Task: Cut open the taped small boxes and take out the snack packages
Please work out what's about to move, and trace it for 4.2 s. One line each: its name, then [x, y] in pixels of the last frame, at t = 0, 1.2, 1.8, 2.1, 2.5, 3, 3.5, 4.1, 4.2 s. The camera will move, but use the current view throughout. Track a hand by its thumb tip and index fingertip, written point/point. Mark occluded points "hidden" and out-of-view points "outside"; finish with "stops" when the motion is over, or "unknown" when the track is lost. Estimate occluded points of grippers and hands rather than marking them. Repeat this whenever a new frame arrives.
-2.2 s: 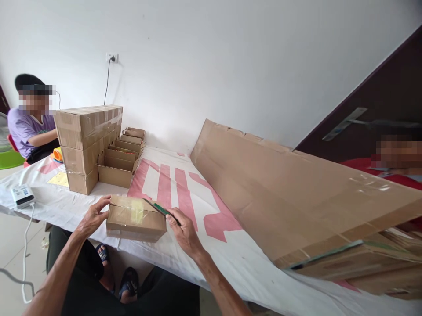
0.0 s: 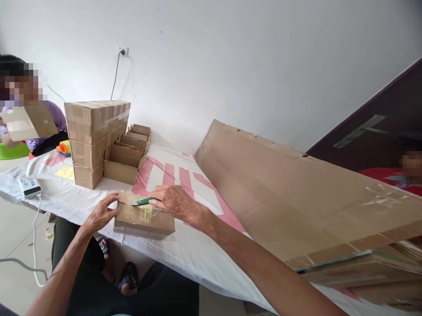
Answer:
small taped cardboard box: [143, 217] [144, 213] [143, 212] [144, 213] [145, 209] stops
green utility knife: [145, 202] [194, 227] [233, 240] stops
left hand: [123, 209]/[125, 204] [122, 218]/[123, 190] [122, 215]/[125, 185] [124, 213]/[126, 187] [129, 200]/[129, 188] [130, 210]/[122, 185] [120, 201]/[118, 191] [128, 214]/[121, 199] [129, 217]/[123, 199]
right hand: [150, 200]/[156, 205] [191, 230]/[189, 225] [154, 201]/[154, 188] [153, 205]/[153, 191] [162, 202]/[158, 187] [175, 208]/[169, 200] [174, 207]/[167, 204] [155, 211]/[152, 209] [149, 214]/[148, 214]

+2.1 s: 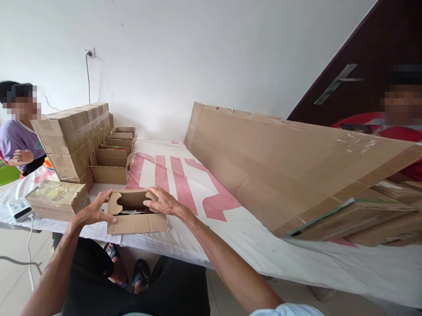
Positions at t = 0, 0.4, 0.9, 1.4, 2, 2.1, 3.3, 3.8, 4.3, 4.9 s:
white Super Meal snack package: [134, 212] [134, 212] [134, 212] [134, 212] [134, 212] [134, 212] [131, 217] [132, 221] [133, 216] [135, 211]
left hand: [116, 218]/[116, 192] [120, 204]/[118, 192] [121, 214]/[110, 191] [110, 207]/[108, 197] [121, 218]/[112, 205] [122, 221]/[115, 204] [98, 205]/[90, 202] [137, 226]/[132, 207] [135, 231]/[126, 198] [133, 230]/[121, 197]
right hand: [144, 203]/[143, 189] [152, 199]/[146, 184] [167, 201]/[160, 195] [165, 201]/[159, 199] [146, 209]/[143, 208] [141, 213]/[140, 213] [146, 219]/[141, 221] [144, 224]/[142, 225] [149, 216]/[145, 220] [145, 211]/[146, 214]

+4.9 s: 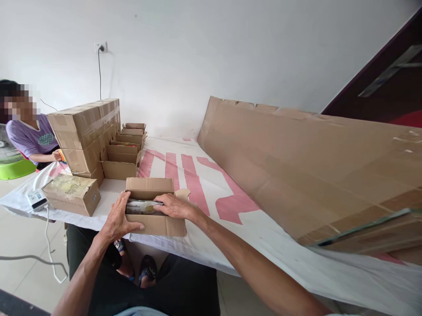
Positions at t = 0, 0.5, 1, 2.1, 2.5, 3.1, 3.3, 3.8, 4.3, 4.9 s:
white Super Meal snack package: [145, 207] [149, 206] [156, 182] [151, 174] [146, 168] [145, 167] [145, 169] [145, 169] [145, 168] [146, 163]
left hand: [142, 226]/[131, 192] [142, 225]/[130, 191] [140, 209]/[134, 185] [136, 191]/[130, 167] [136, 184]/[129, 166] [134, 181]/[132, 167] [135, 182]/[132, 169] [135, 181]/[131, 169] [134, 182]/[131, 169] [133, 179]/[128, 165]
right hand: [155, 207]/[155, 211] [158, 201]/[162, 208] [170, 175]/[180, 184] [168, 178]/[165, 176] [164, 170]/[164, 160] [155, 171]/[159, 159] [153, 172]/[157, 162] [156, 173]/[155, 163] [156, 173]/[157, 162] [161, 171]/[163, 155]

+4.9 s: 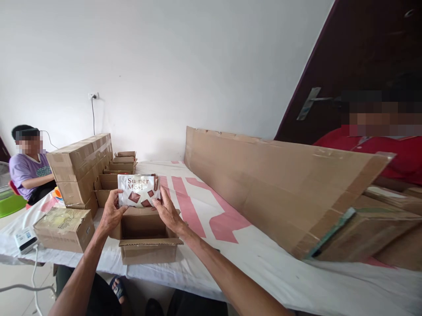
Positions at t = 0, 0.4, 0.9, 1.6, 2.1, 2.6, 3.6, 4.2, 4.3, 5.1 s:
small taped cardboard box: [148, 239] [148, 239] [148, 239] [159, 232] [175, 199] [176, 197] [175, 197] [173, 196] [173, 195] [169, 193]
white Super Meal snack package: [138, 190] [138, 192] [134, 192] [106, 191] [117, 202] [116, 203] [113, 198] [116, 191] [118, 188] [120, 184]
left hand: [128, 207]/[122, 193] [127, 208]/[121, 194] [127, 203]/[116, 188] [100, 199]/[91, 192] [111, 208]/[103, 201] [112, 213]/[101, 203] [120, 208]/[116, 197] [122, 200]/[118, 190] [123, 198]/[119, 188] [124, 191]/[123, 182]
right hand: [153, 198]/[153, 182] [151, 198]/[154, 182] [149, 201]/[151, 182] [178, 218]/[172, 204] [194, 201]/[192, 199] [193, 201]/[193, 201] [193, 201]/[191, 202] [193, 198]/[190, 200] stops

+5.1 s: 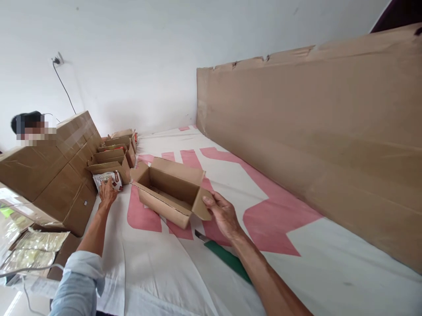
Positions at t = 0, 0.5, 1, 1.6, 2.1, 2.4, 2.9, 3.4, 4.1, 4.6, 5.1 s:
small taped cardboard box: [169, 190] [164, 192] [162, 189] [108, 191] [107, 183] [109, 178] [111, 173] [110, 172] [111, 184] stops
small box with yellowish tape: [40, 255] [40, 255] [40, 255] [40, 255] [40, 255] [40, 255] [40, 255] [40, 255] [40, 255] [57, 261] [64, 266]
left hand: [115, 189]/[112, 178] [155, 211]/[159, 194] [150, 199]/[157, 199] [101, 207]/[106, 204] [102, 196]/[105, 190] [103, 190]/[107, 185] [106, 181]/[109, 177] [106, 185]/[108, 173] [93, 247]/[98, 236] [33, 260]/[26, 254] [43, 267]/[33, 259]
right hand: [202, 196]/[199, 194] [203, 195]/[198, 201] [194, 202]/[192, 197] [189, 207]/[188, 203] [189, 208]/[188, 203] [190, 208]/[189, 203] [190, 208]/[189, 203] [190, 209]/[189, 203] [211, 255]/[219, 249] [223, 266]/[222, 256] [223, 263]/[225, 256]

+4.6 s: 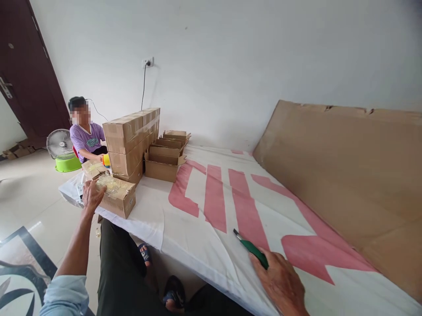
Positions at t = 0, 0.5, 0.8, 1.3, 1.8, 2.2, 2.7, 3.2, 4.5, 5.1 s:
green utility knife: [252, 249] [252, 250] [251, 249] [219, 220] [214, 228] [224, 236] [210, 212] [178, 201] [192, 210] [249, 226]
small box with yellowish tape: [115, 195] [120, 199] [146, 205] [165, 207] [173, 214] [180, 221] [180, 220] [178, 223] [178, 221] [180, 219]
left hand: [104, 186]/[98, 181] [110, 192]/[103, 186] [133, 204]/[128, 192] [141, 199]/[142, 193] [148, 206]/[145, 202] [152, 207]/[154, 206] [155, 209]/[162, 203] [156, 216]/[163, 206] [152, 214]/[160, 206] [157, 213]/[161, 208]
right hand: [253, 253]/[252, 250] [252, 253]/[253, 253] [253, 254]/[253, 253] [217, 216]/[216, 219] [214, 230]/[211, 231] [223, 238]/[221, 235] [218, 218]/[212, 222] [182, 201]/[179, 208] [192, 203]/[207, 215] [250, 229]/[246, 226]

